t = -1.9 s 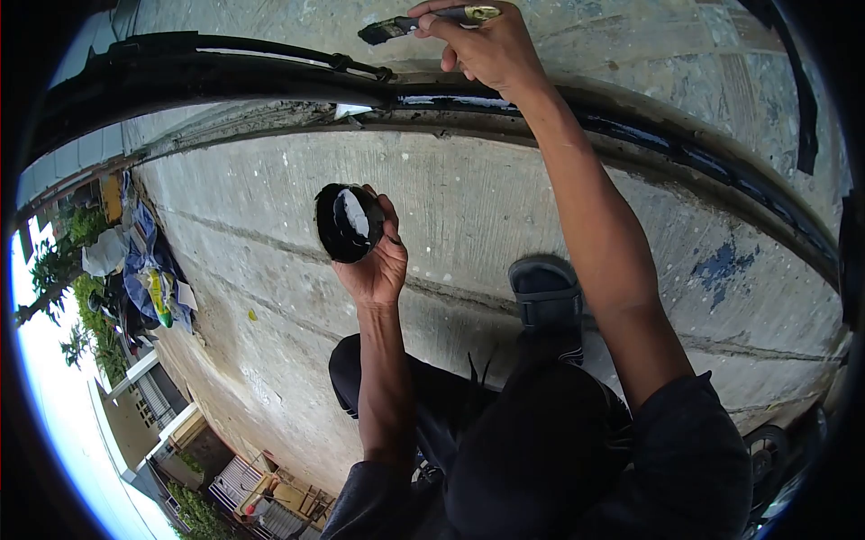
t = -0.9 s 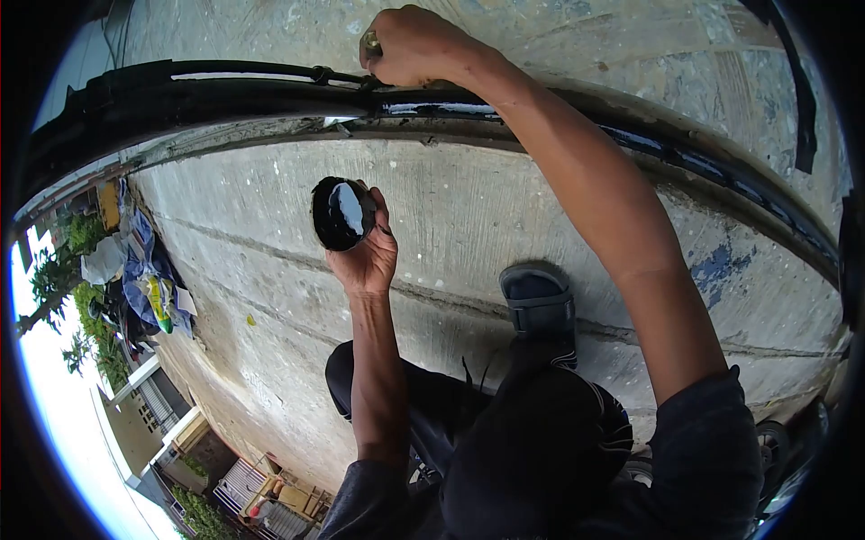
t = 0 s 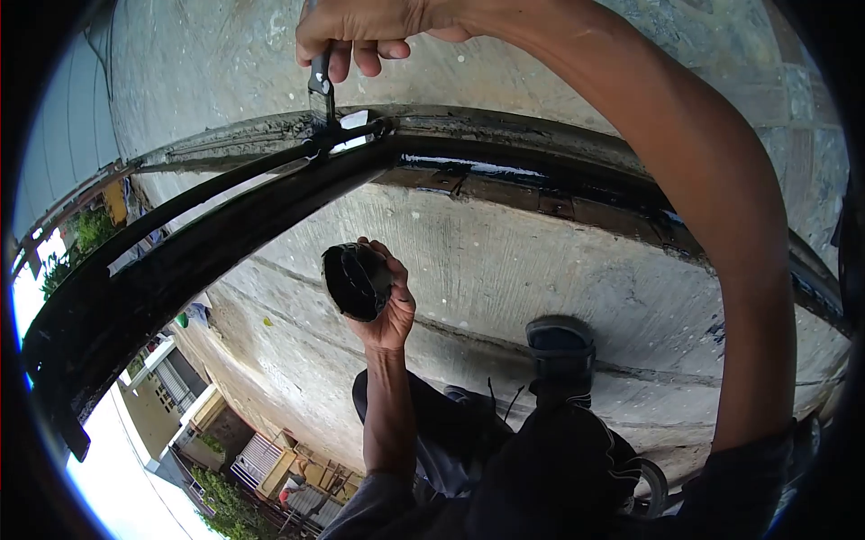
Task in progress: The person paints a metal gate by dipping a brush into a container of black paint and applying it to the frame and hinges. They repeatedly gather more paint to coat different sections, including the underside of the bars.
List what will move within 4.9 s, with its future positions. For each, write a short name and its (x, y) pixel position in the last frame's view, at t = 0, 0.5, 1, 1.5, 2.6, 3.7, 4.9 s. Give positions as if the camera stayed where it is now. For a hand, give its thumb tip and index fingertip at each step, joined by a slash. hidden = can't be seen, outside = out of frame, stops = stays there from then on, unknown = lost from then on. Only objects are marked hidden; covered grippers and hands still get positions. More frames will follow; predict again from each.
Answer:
small black paint container: (357, 281) (363, 313) (358, 350) (359, 362) (376, 368) (370, 377) (380, 369)
gold-tipped paintbrush: (320, 78) (384, 124) (391, 136) (397, 162) (412, 129) (418, 120) (425, 128)
left hand: (334, 278)/(361, 239) (341, 313)/(364, 276) (336, 349)/(352, 323) (341, 363)/(355, 338) (355, 369)/(374, 341) (353, 380)/(368, 349) (360, 371)/(378, 341)
right hand: (336, 33)/(348, 61) (372, 131)/(374, 132) (384, 144)/(382, 133) (380, 169)/(372, 155) (425, 97)/(437, 120) (438, 114)/(423, 120) (422, 126)/(415, 115)

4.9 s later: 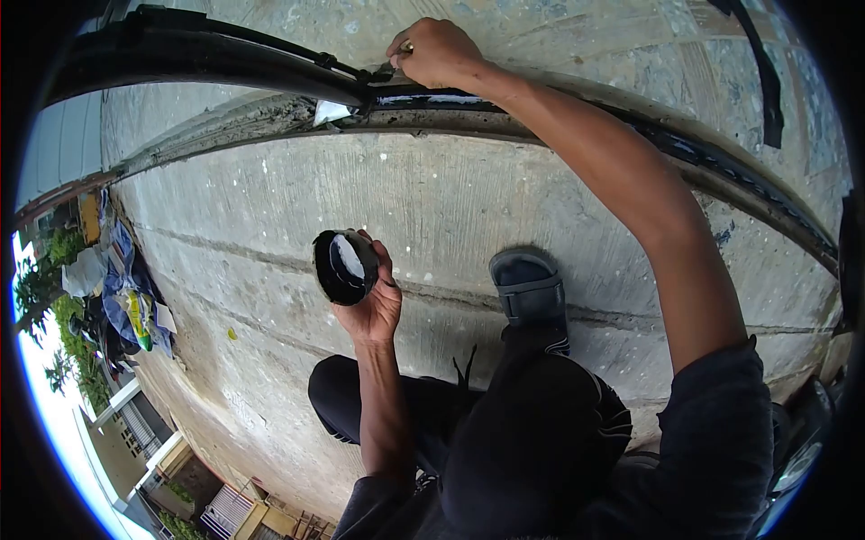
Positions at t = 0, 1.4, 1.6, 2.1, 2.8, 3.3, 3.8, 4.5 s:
small black paint container: (346, 266) (344, 280) (345, 277) (340, 280) (307, 273) (292, 287) (284, 293) (259, 311)
gold-tipped paintbrush: (397, 58) (421, 59) (438, 51) (419, 143) (316, 250) (68, 274) hidden (206, 357)
left hand: (326, 268)/(347, 233) (321, 280)/(344, 249) (321, 282)/(342, 251) (311, 285)/(333, 256) (270, 272)/(304, 248) (258, 289)/(283, 266) (249, 295)/(276, 272) (230, 309)/(246, 288)
right hand: (396, 54)/(391, 52) (432, 38)/(439, 51) (436, 49)/(437, 50) (420, 142)/(410, 130) (317, 264)/(317, 226) (89, 266)/(73, 273) unknown

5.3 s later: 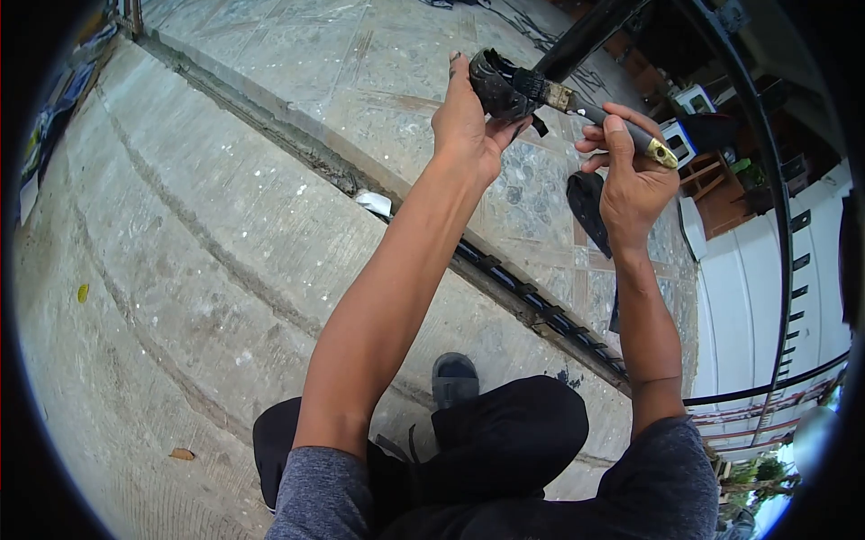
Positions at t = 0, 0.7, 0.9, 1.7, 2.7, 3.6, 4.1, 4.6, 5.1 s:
small black paint container: (500, 88) (448, 140) (423, 166) (418, 181) (369, 173) (344, 170) (337, 167) (331, 168) (311, 180)
gold-tipped paintbrush: (595, 116) (543, 35) (514, 36) hidden outside (545, 78) (482, 182) (503, 160) (417, 134)
left hand: (454, 53)/(490, 74) (401, 118)/(438, 130) (380, 147)/(415, 155) (375, 157)/(413, 163) (328, 156)/(362, 159) (303, 158)/(335, 157) (299, 159)/(330, 156) (292, 159)/(323, 155) (269, 170)/(294, 164)
right hand: (613, 120)/(604, 108) (547, 21)/(564, 29) (515, 0)/(531, 8) outside outside (547, 87)/(539, 75) (495, 185)/(482, 172) (497, 163)/(494, 155) (415, 142)/(423, 136)

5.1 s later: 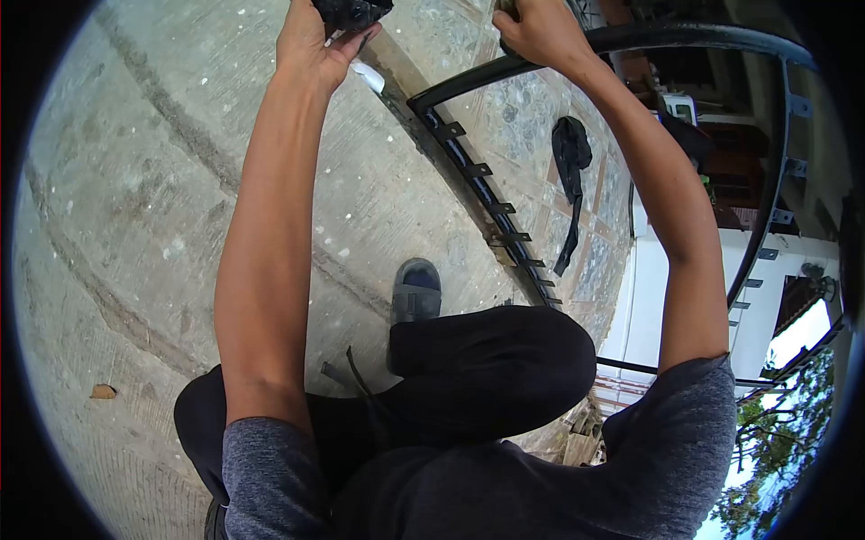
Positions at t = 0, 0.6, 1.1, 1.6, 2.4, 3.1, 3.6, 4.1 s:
small black paint container: (351, 11) (374, 18) (430, 79) (455, 134) (472, 143) (469, 148) (459, 149) (477, 146)
gold-tipped paintbrush: (508, 13) (585, 125) (551, 155) (517, 148) (520, 155) (530, 165) (539, 144) (506, 156)
left hand: outside outside (428, 67)/(443, 71) (460, 120)/(458, 120) (460, 114)/(478, 134) (467, 126)/(472, 137) (447, 123)/(455, 127) (471, 127)/(484, 131)
right hand: (505, 19)/(510, 18) (585, 117)/(588, 121) (562, 151)/(555, 152) (521, 147)/(514, 147) (522, 159)/(514, 159) (532, 164)/(524, 165) (553, 145)/(547, 143) (533, 142)/(526, 146)

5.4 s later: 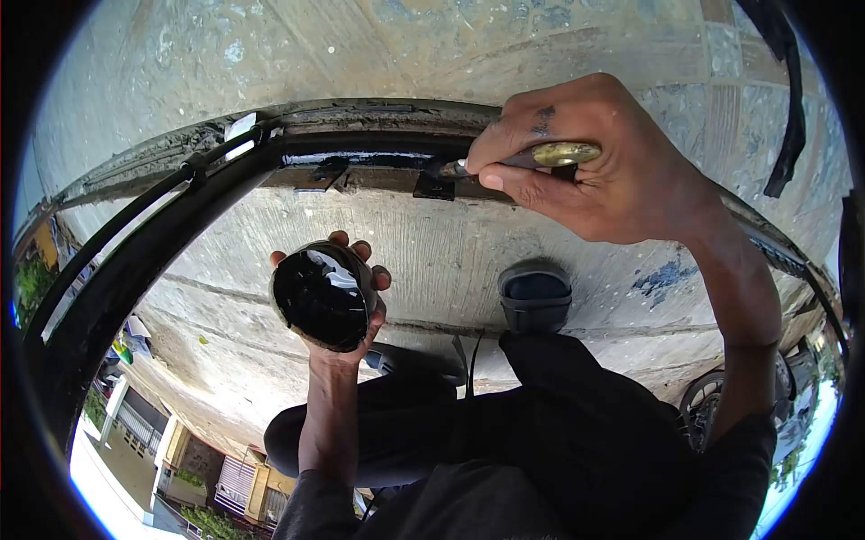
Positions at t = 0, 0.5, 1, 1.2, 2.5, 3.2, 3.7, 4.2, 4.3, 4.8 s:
small black paint container: (323, 296) (313, 288) (314, 292) (310, 292) (306, 304) stops
gold-tipped paintbrush: (511, 161) (504, 183) (505, 151) (440, 98) (351, 98) (366, 103) (341, 146) (322, 97) (322, 109) (360, 101)
left hand: (270, 262)/(336, 231) (263, 262)/(323, 226) (265, 268)/(323, 232) (262, 273)/(314, 237) (262, 287)/(309, 253) (266, 291)/(308, 258) (267, 287)/(310, 253) stops
right hand: (498, 192)/(489, 183) (489, 220)/(473, 200) (486, 169)/(488, 165) (419, 131)/(416, 130) (340, 72)/(350, 94) (353, 91)/(363, 102) (338, 165)/(342, 161) (302, 125)/(313, 137) (298, 125)/(309, 141) (340, 109)/(356, 117)

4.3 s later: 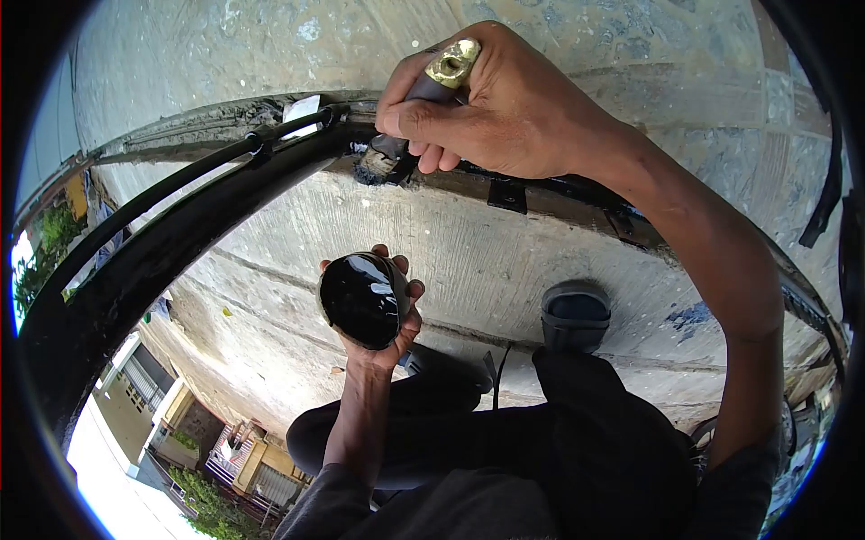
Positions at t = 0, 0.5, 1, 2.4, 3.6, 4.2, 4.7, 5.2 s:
small black paint container: (364, 298) (359, 299) (359, 302) (362, 308) (365, 316) (371, 315) (363, 326) (358, 340)
gold-tipped paintbrush: (419, 103) (452, 101) (416, 54) (336, 78) (352, 60) (243, 58) hidden hidden
left hand: (320, 272)/(377, 247) (318, 271)/(373, 245) (316, 274)/(371, 247) (320, 279)/(375, 253) (319, 283)/(375, 261) (322, 280)/(382, 263) (312, 290)/(374, 273) (317, 316)/(370, 283)
right hand: (394, 114)/(399, 132) (432, 106)/(444, 116) (388, 71)/(398, 81) (323, 68)/(364, 96) (328, 73)/(342, 71) (214, 87)/(227, 87) unknown

